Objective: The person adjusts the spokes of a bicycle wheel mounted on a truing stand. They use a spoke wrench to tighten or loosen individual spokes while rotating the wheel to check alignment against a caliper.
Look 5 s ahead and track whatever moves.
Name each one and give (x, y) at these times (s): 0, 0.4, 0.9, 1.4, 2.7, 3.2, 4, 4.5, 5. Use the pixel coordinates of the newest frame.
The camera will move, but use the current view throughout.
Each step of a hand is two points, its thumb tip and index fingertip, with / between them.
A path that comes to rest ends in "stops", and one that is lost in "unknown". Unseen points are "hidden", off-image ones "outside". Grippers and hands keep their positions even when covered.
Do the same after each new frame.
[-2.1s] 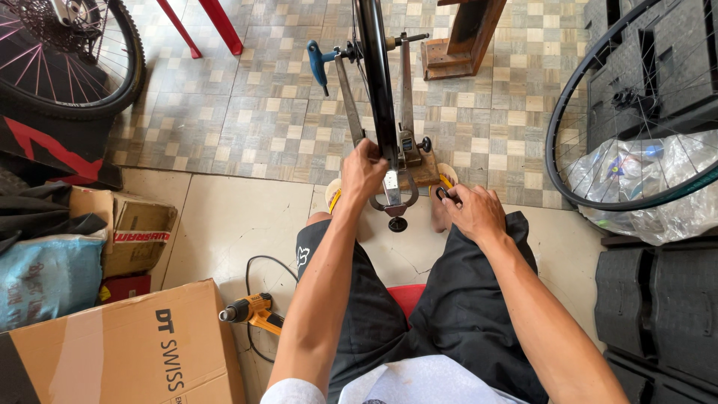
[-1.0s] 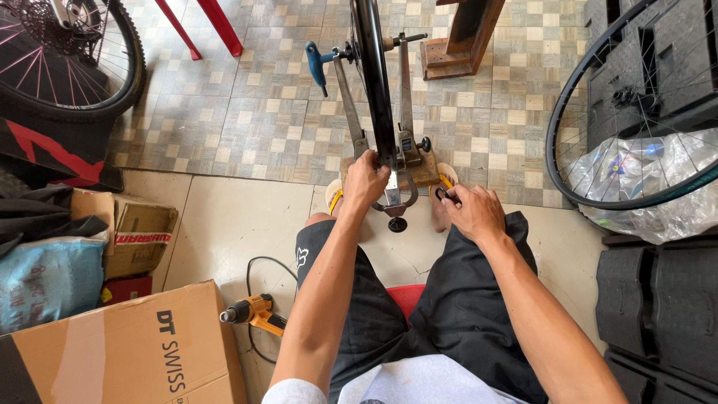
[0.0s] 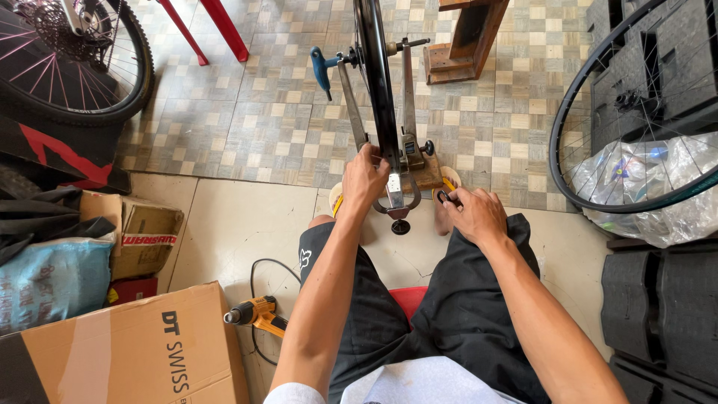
left hand: (384, 157)/(378, 151) (381, 127)/(374, 123) (381, 131)/(373, 123) (382, 150)/(376, 143) (383, 148)/(375, 142) (381, 139)/(374, 132) (381, 144)/(374, 137) (379, 141)/(374, 137) (377, 126)/(371, 123)

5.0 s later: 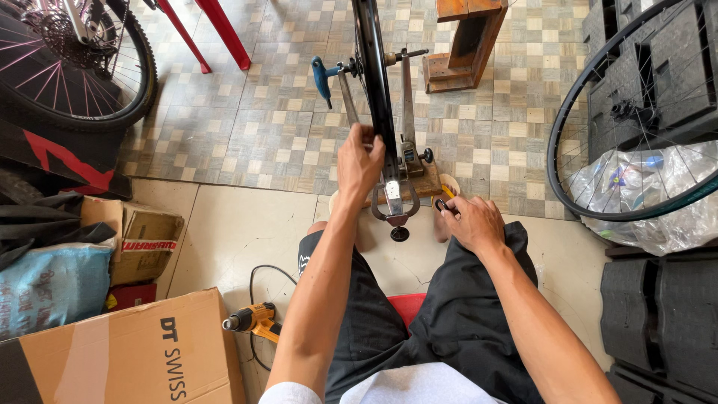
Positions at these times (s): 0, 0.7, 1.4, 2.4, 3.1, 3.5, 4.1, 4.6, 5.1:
left hand: (378, 136)/(373, 133) (381, 149)/(376, 145) (380, 158)/(375, 152) (379, 129)/(369, 125) (379, 132)/(371, 128) (384, 142)/(372, 137) (381, 152)/(370, 146) (380, 152)/(374, 151) (374, 130)/(367, 126)

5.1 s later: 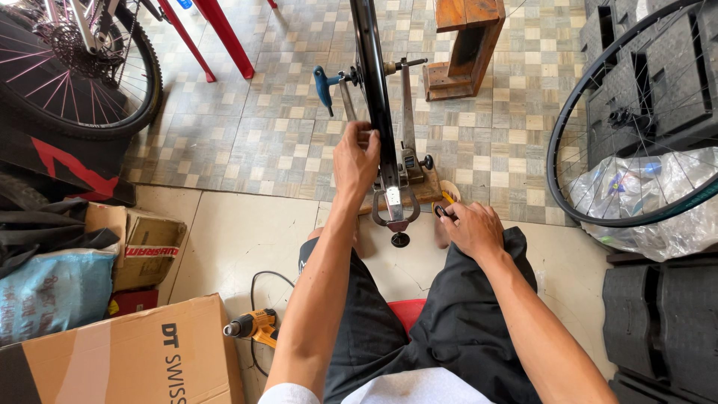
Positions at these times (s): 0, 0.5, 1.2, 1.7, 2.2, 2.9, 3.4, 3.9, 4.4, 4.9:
left hand: (376, 134)/(369, 130) (380, 135)/(371, 130) (379, 134)/(370, 129) (382, 149)/(372, 141) (385, 165)/(377, 158) (386, 169)/(378, 160) (387, 161)/(376, 153) (387, 164)/(377, 155) (388, 165)/(378, 157) (383, 160)/(378, 156)

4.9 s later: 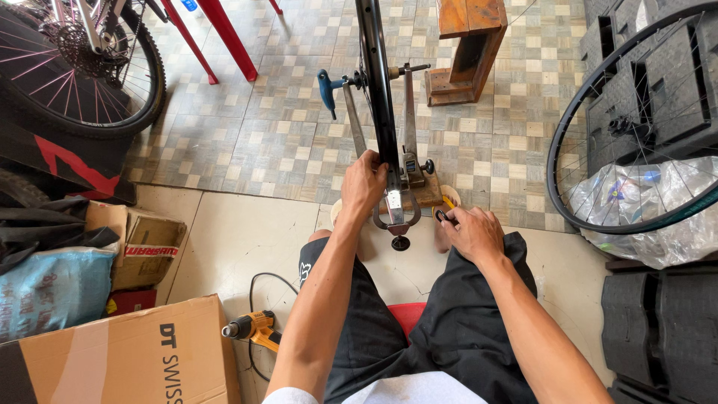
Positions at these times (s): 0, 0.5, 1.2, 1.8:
left hand: (384, 163)/(379, 159) (377, 120)/(366, 111) (379, 141)/(374, 133) (379, 152)/(377, 146)

